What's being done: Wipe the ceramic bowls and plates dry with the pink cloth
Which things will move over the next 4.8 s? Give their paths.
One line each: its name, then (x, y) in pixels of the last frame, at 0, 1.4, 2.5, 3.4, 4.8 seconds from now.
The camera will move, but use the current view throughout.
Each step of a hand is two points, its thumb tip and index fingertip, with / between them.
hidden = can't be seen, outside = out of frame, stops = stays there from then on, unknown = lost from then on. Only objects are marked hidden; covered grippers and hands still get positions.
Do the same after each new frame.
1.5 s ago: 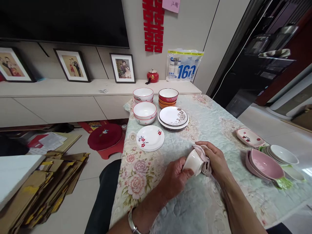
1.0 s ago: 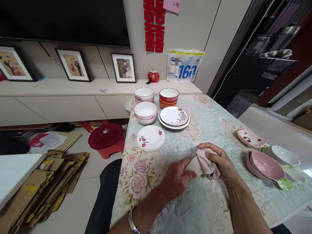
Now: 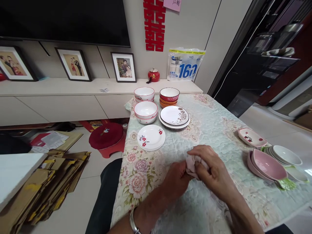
small white ceramic bowl with red pattern: (192, 169) (198, 161) (200, 166) (199, 167) hidden
pink cloth: (195, 163) (213, 167) (210, 168) (208, 166) (188, 167)
left hand: (194, 173)/(193, 179) (197, 173)/(195, 168) (201, 177)/(197, 178) (194, 173)/(195, 177) (196, 173)/(197, 179)
right hand: (197, 164)/(188, 155) (210, 154)/(204, 144) (204, 151)/(199, 144) (206, 152)/(202, 143) (194, 164)/(185, 154)

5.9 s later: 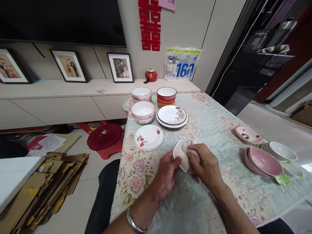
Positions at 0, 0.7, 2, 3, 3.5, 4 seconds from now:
pink cloth: (192, 151) (188, 155) (190, 151) (189, 153) (190, 155) (187, 157)
right hand: (191, 154)/(188, 151) (191, 157)/(187, 155) (192, 154)/(188, 150) (192, 155)/(188, 152) (194, 161)/(188, 156) (197, 165)/(186, 154)

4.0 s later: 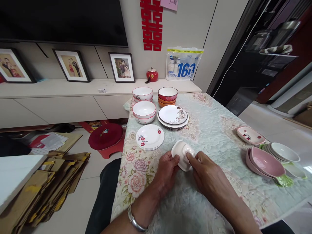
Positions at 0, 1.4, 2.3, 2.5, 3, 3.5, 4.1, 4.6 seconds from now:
small white ceramic bowl with red pattern: (183, 155) (184, 155) (189, 154) (188, 161) (197, 159) (196, 161) (195, 165) (198, 165)
pink cloth: (188, 157) (204, 176) (191, 155) (192, 159) (212, 168) (210, 167) (206, 167) (211, 171)
left hand: (184, 154)/(184, 152) (184, 154)/(183, 151) (195, 164)/(193, 164) (196, 165)/(195, 168) (195, 168)/(194, 169) (194, 167)/(194, 170) (200, 171)/(196, 174) (199, 170)/(195, 173)
right hand: (197, 165)/(186, 154) (197, 160)/(193, 161) (192, 157)/(187, 157) (194, 156)/(190, 157) (205, 146)/(203, 148) (191, 160)/(188, 165) (202, 155)/(195, 151) (203, 152)/(197, 146)

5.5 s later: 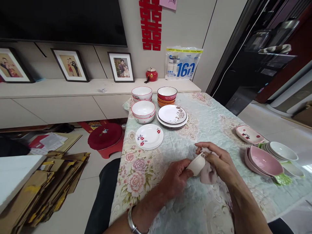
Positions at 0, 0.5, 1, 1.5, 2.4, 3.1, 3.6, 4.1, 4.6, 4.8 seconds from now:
small white ceramic bowl with red pattern: (196, 164) (199, 162) (193, 170) (198, 165) (199, 163) (200, 162) (192, 164) (192, 162) (181, 156) (179, 153)
pink cloth: (209, 172) (216, 169) (200, 170) (214, 170) (212, 167) (215, 168) (207, 165) (200, 162) (184, 150) (181, 146)
left hand: (194, 173)/(191, 176) (202, 177)/(198, 172) (200, 178)/(195, 178) (200, 176)/(196, 171) (193, 172)/(190, 175) (195, 171)/(197, 169) (194, 170)/(190, 176) (194, 170)/(191, 173) (187, 156)/(187, 153) (182, 153)/(183, 148)
right hand: (203, 154)/(195, 147) (208, 151)/(201, 143) (200, 163)/(189, 154) (205, 152)/(199, 144) (207, 150)/(199, 144) (208, 151)/(202, 145) (196, 158)/(188, 146) (205, 147)/(202, 137) (189, 155)/(188, 146) (187, 156)/(184, 150)

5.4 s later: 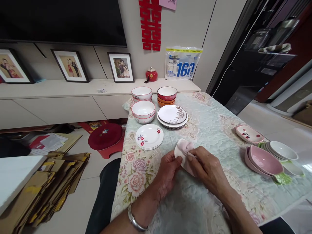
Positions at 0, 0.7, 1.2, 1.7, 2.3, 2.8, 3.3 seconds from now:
small white ceramic bowl with red pattern: (182, 155) (181, 154) (182, 154) (188, 157) (187, 154) (178, 152) (188, 165)
pink cloth: (187, 152) (182, 149) (192, 158) (195, 148) (207, 172) (190, 170) (200, 157)
left hand: (188, 156)/(188, 153) (191, 159)/(190, 155) (177, 149)/(180, 150) (184, 152)/(185, 157) (179, 149)/(180, 151) (170, 143)/(186, 147) (176, 146)/(194, 153)
right hand: (192, 155)/(190, 158) (188, 157)/(182, 150) (193, 156)/(191, 159) (199, 149)/(198, 150) (202, 151)/(200, 152) (186, 163)/(183, 164) (201, 154)/(198, 148)

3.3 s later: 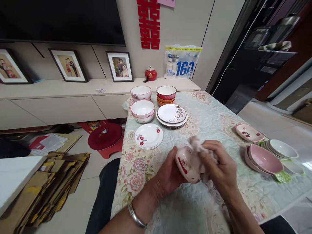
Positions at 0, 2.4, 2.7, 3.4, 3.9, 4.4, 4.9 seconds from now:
small white ceramic bowl with red pattern: (187, 164) (174, 153) (175, 152) (175, 150) (177, 150) (177, 151) (175, 155)
pink cloth: (200, 156) (180, 164) (188, 183) (186, 184) (185, 181) stops
left hand: (176, 146)/(193, 152) (169, 141)/(179, 146) unknown
right hand: (200, 153)/(198, 147) (180, 170)/(178, 172) (180, 167)/(183, 173) (180, 165)/(182, 171) (183, 164)/(180, 168) (181, 166)/(181, 170) (180, 170)/(179, 173)

